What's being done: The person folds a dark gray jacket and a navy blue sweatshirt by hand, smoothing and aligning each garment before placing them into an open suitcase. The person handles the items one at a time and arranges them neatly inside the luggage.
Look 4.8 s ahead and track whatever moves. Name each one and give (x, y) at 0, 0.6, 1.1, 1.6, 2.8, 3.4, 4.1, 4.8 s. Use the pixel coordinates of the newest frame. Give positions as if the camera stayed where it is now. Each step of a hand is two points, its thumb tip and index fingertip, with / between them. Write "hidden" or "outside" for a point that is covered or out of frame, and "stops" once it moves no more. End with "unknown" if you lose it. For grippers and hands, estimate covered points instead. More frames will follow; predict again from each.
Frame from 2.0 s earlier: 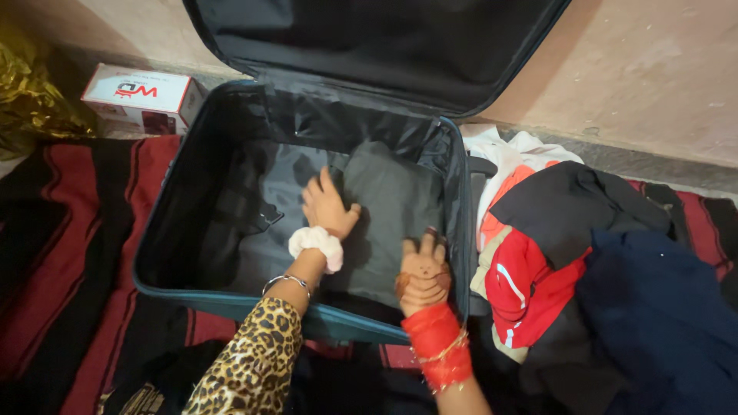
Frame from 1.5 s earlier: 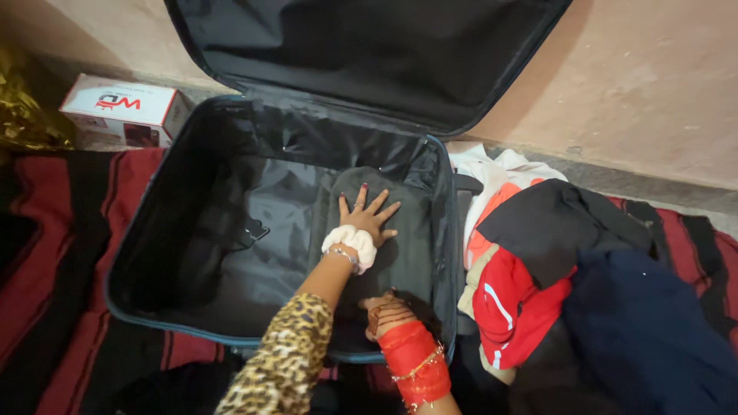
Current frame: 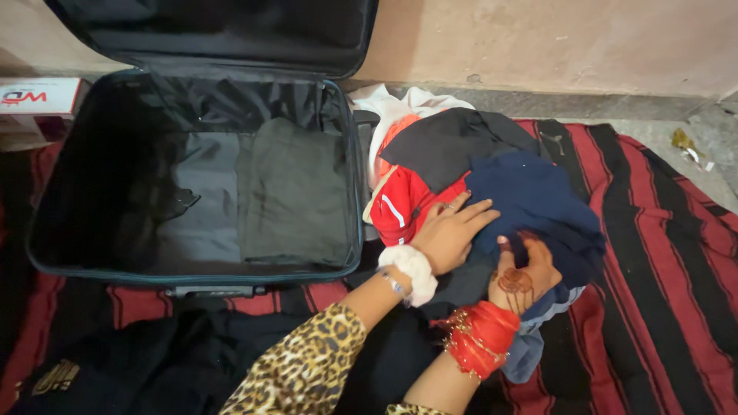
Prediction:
navy blue printed sweatshirt: (536, 219) (446, 200) (406, 217) (407, 213) (413, 201) (411, 213) (403, 211) (391, 214)
left hand: (468, 240)/(495, 213) (243, 154)/(247, 136) (206, 181)/(213, 174) (212, 182)/(218, 175) (279, 252)/(291, 215) (281, 232)/(260, 193) (300, 248)/(285, 232) (221, 223)/(238, 220)
right hand: (499, 233)/(523, 228) (398, 244)/(422, 225) (317, 273)/(320, 244) (296, 276)/(311, 253) (400, 176)/(409, 179) (379, 216)/(355, 205) (417, 198)/(418, 163) (339, 205)/(376, 162)

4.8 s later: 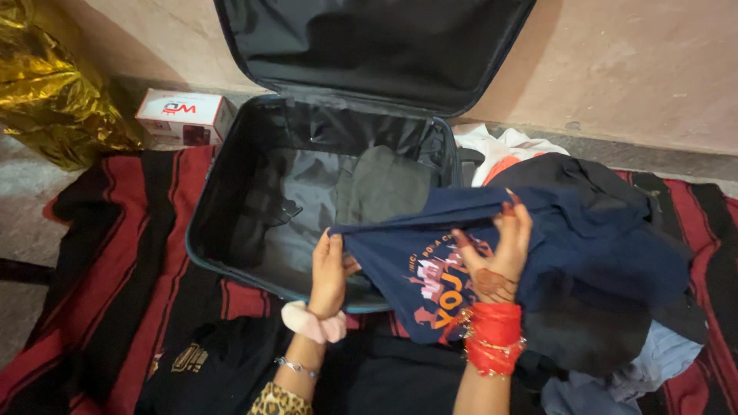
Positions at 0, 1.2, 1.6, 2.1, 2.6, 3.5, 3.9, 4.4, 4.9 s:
navy blue printed sweatshirt: (502, 248) (424, 277) (409, 279) (379, 251) (373, 243) (372, 249) (363, 248) (380, 252) (391, 253)
left hand: (338, 233)/(351, 231) (261, 206)/(270, 195) (220, 209)/(233, 189) (258, 201)/(270, 189) (246, 163)/(248, 156) (231, 184)/(246, 192) (206, 170)/(221, 169) (261, 233)/(264, 236) (265, 195)/(274, 197)
right hand: (456, 233)/(504, 198) (352, 248)/(349, 231) (340, 275)/(359, 262) (461, 164)/(458, 153) (473, 208)/(473, 205) (454, 204)/(458, 191) (415, 223)/(426, 213) (511, 191)/(520, 192) (523, 199)/(522, 196)

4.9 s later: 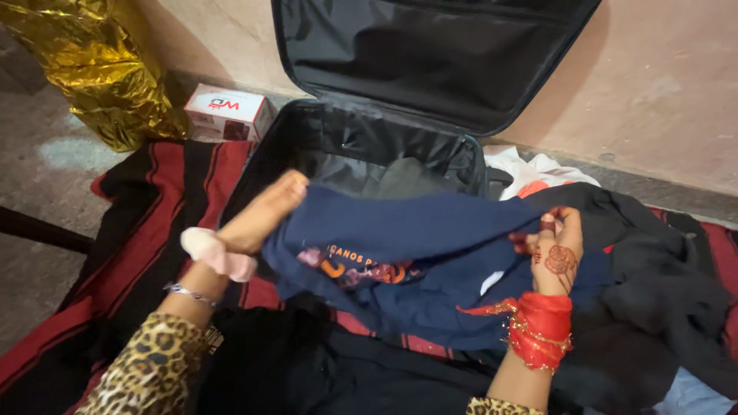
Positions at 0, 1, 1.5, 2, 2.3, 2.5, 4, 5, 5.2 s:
navy blue printed sweatshirt: (415, 256) (478, 97) (394, 244) (370, 251) (375, 256) (374, 255) (528, 269) (303, 198) (298, 201)
left hand: (305, 188)/(312, 192) (257, 84)/(259, 42) (263, 199)/(245, 175) (272, 219)/(266, 209) (228, 208)/(254, 187) (205, 208)/(244, 179) (386, 287)/(408, 261) (204, 225)/(193, 194) (208, 225)/(206, 203)
right hand: (548, 217)/(547, 215) (667, 161)/(701, 119) (423, 330)/(422, 316) (366, 324)/(366, 312) (361, 348)/(359, 348) (375, 355)/(367, 351) (580, 262)/(612, 229) (298, 129)/(296, 110) (312, 224)/(315, 203)

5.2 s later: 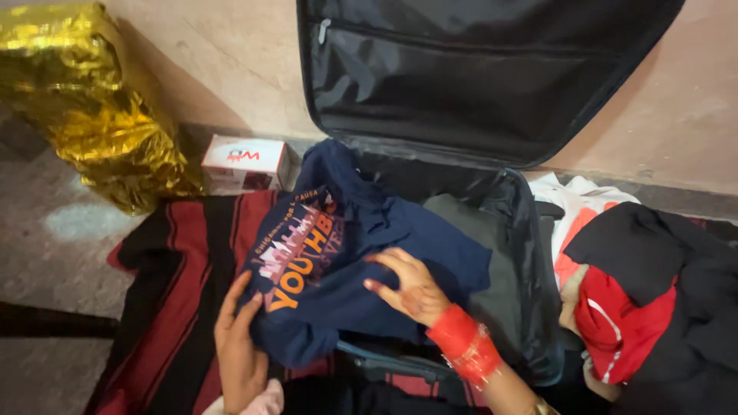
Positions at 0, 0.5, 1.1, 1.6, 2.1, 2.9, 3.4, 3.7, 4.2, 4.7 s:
navy blue printed sweatshirt: (352, 259) (364, 255) (358, 261) (358, 259) (352, 243) (369, 263) (355, 269) (372, 259) (444, 274) (441, 270)
left hand: (257, 298)/(251, 270) (275, 304)/(252, 269) (249, 295)/(207, 281) (296, 299)/(288, 278) (333, 288)/(344, 290) (338, 286)/(347, 271) (343, 301)/(352, 286) (294, 286)/(306, 270) (291, 286)/(323, 284) (325, 266)/(348, 282)
right hand: (369, 285)/(370, 260) (424, 322)/(419, 297) (422, 342)/(420, 298) (401, 337)/(394, 328) (427, 279)/(435, 260) (425, 326)/(386, 335) (454, 297)/(429, 294) (498, 287)/(498, 270) (657, 287)/(656, 272) (573, 286)/(597, 262)

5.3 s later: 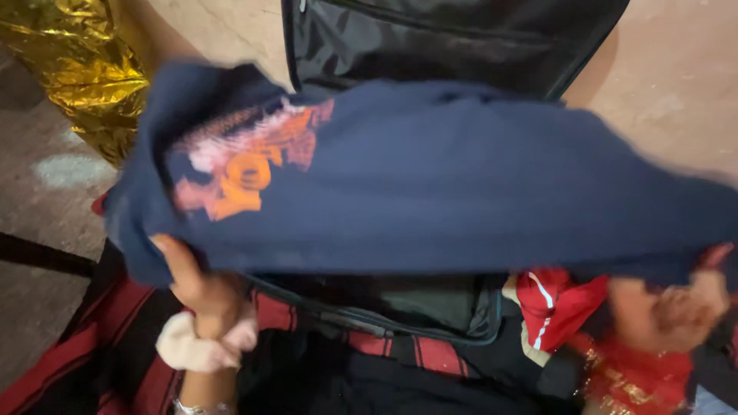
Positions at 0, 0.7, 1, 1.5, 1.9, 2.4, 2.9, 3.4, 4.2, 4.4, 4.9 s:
navy blue printed sweatshirt: (404, 184) (398, 247) (402, 249) (393, 255) (396, 186) (385, 237) (403, 265) (401, 243) (414, 242) (395, 213) (402, 277)
left hand: (164, 245)/(176, 202) (213, 282)/(218, 273) (216, 290)/(220, 291) (184, 293)/(211, 267) (222, 155)/(186, 123) (159, 266)/(175, 252) (197, 295)/(185, 284) (238, 261)/(234, 244) (248, 171)/(261, 152) (194, 152)/(197, 132) (208, 308)/(206, 293)
right hand: (702, 229)/(696, 204) (638, 324)/(633, 290) (630, 341)/(635, 308) (550, 327)/(573, 298) (612, 209)/(607, 200) (668, 307)/(643, 281) (645, 341)/(643, 310) (583, 280)/(567, 259) (574, 240)/(597, 211) (637, 262)/(659, 247) (588, 332)/(604, 322)

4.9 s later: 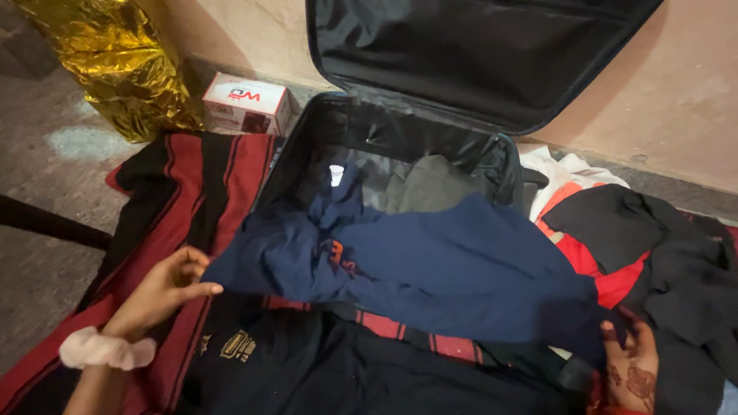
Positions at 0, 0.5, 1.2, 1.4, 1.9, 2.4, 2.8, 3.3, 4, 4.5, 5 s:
navy blue printed sweatshirt: (415, 265) (416, 267) (414, 273) (425, 275) (548, 99) (627, 218) (579, 261) (552, 254) (543, 253) (554, 259) (564, 263)
left hand: (217, 288)/(216, 273) (208, 263)/(219, 264) (167, 209)/(181, 218) (191, 171)/(206, 176) outside (368, 176)/(366, 193) (372, 272)/(367, 260) (366, 284)/(369, 256) (367, 257)/(358, 248) (367, 258)/(358, 249) (362, 260)/(367, 258)
right hand: (603, 330)/(620, 320) (596, 374)/(591, 354) (586, 402)/(571, 398) outside/(610, 391) outside/(735, 270) (684, 369)/(675, 362) (712, 383)/(710, 381) (462, 289)/(485, 277) (456, 217)/(461, 212) (437, 249)/(456, 242) (449, 238)/(460, 232)

